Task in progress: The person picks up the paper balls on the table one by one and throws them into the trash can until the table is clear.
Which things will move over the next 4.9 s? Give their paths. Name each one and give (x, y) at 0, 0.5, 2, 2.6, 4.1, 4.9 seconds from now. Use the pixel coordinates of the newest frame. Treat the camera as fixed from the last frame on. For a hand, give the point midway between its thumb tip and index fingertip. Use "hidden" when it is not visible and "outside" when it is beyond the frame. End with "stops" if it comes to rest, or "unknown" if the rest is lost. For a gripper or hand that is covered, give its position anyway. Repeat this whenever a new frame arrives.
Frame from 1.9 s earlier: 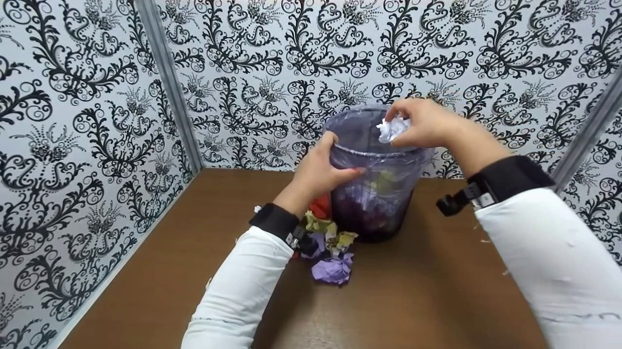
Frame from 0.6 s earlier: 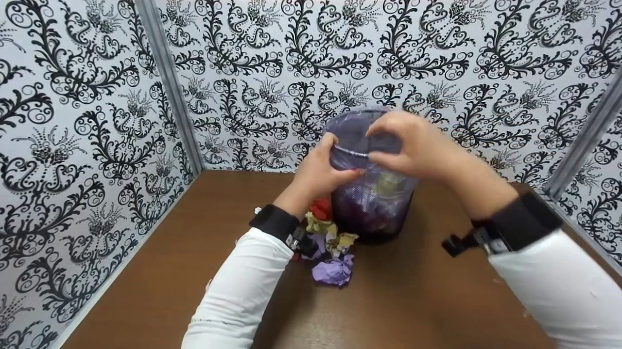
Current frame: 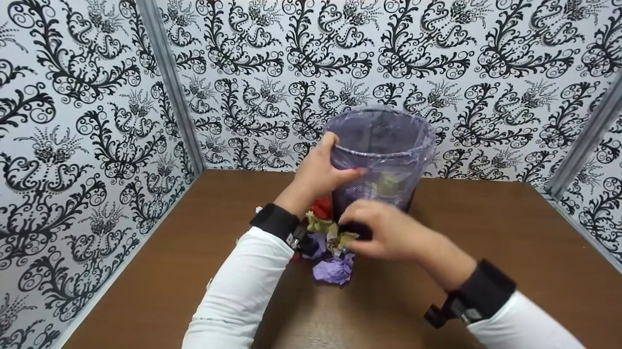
purple crumpled paper ball: (332, 269) (332, 270) (339, 276) (349, 260) (387, 111) (382, 127)
right hand: (345, 237) (336, 272) (347, 279) (360, 263) (399, 116) (392, 131)

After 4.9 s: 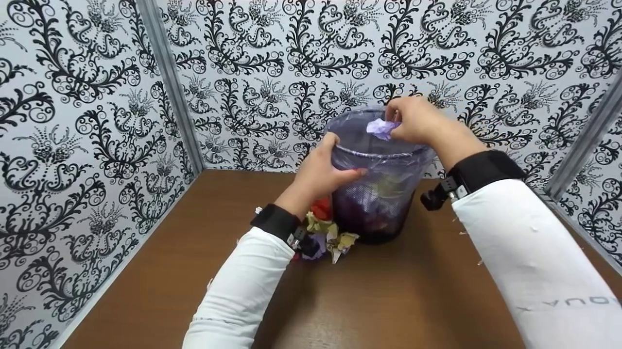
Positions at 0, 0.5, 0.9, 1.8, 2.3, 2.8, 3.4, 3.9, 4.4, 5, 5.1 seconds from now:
yellow and white crumpled paper ball: (342, 244) (342, 244) (342, 244) (341, 243) (336, 248) (338, 255) (351, 251) (372, 248) (403, 219) (419, 138) (417, 127)
right hand: (393, 131) (384, 133) (364, 148) (336, 242) (331, 249) (340, 257) (351, 255) (370, 252) (398, 226) (412, 150) (409, 138)

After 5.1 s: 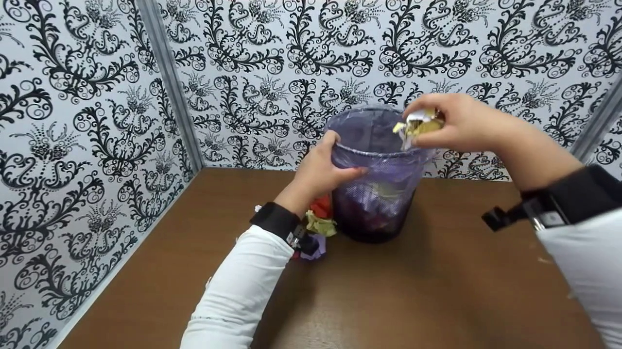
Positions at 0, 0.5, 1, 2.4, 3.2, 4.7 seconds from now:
yellow and white crumpled paper ball: (418, 126) (399, 117) (386, 127) hidden hidden hidden
left hand: (357, 161) (357, 161) (357, 161) (356, 162) (359, 159) (317, 158)
right hand: (410, 136) (394, 121) (384, 132) (405, 159) stops

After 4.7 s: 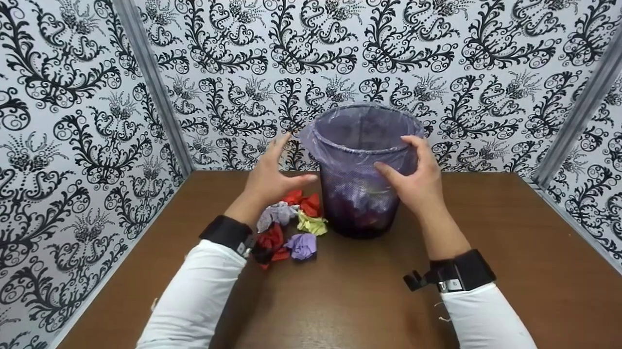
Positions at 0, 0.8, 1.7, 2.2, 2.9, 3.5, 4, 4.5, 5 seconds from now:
small white crumpled paper ball: hidden (263, 221) (258, 215) (252, 207) (257, 172) (296, 110) (337, 110) (357, 117) hidden
left hand: (304, 157) (273, 210) (260, 219) (252, 216) (259, 180) (300, 121) (341, 120) (360, 129) (362, 124)

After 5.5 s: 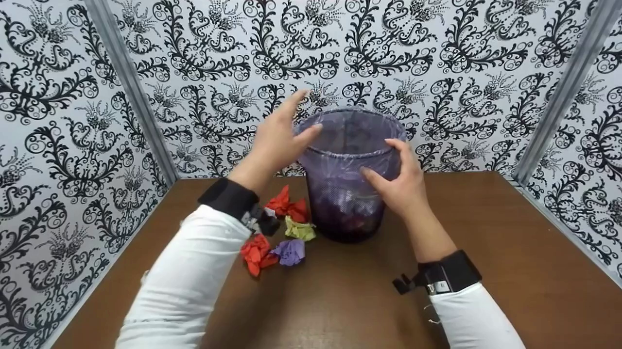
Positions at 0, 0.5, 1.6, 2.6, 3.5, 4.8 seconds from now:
pale lavender-white crumpled paper ball: (268, 214) (268, 214) (265, 222) (261, 211) (273, 136) (327, 124)
left hand: (317, 109) (281, 161) (268, 221) (264, 207) (283, 142) (335, 128)

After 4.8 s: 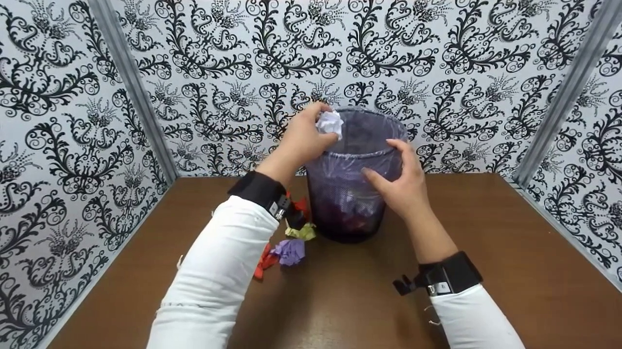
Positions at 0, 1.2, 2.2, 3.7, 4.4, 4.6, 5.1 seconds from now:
red crumpled paper ball: (264, 260) (264, 260) (261, 253) (257, 248) (257, 187) (261, 166) (281, 116)
left hand: (337, 128) (275, 150) (269, 249) (257, 250) (260, 198) (265, 177) (289, 121)

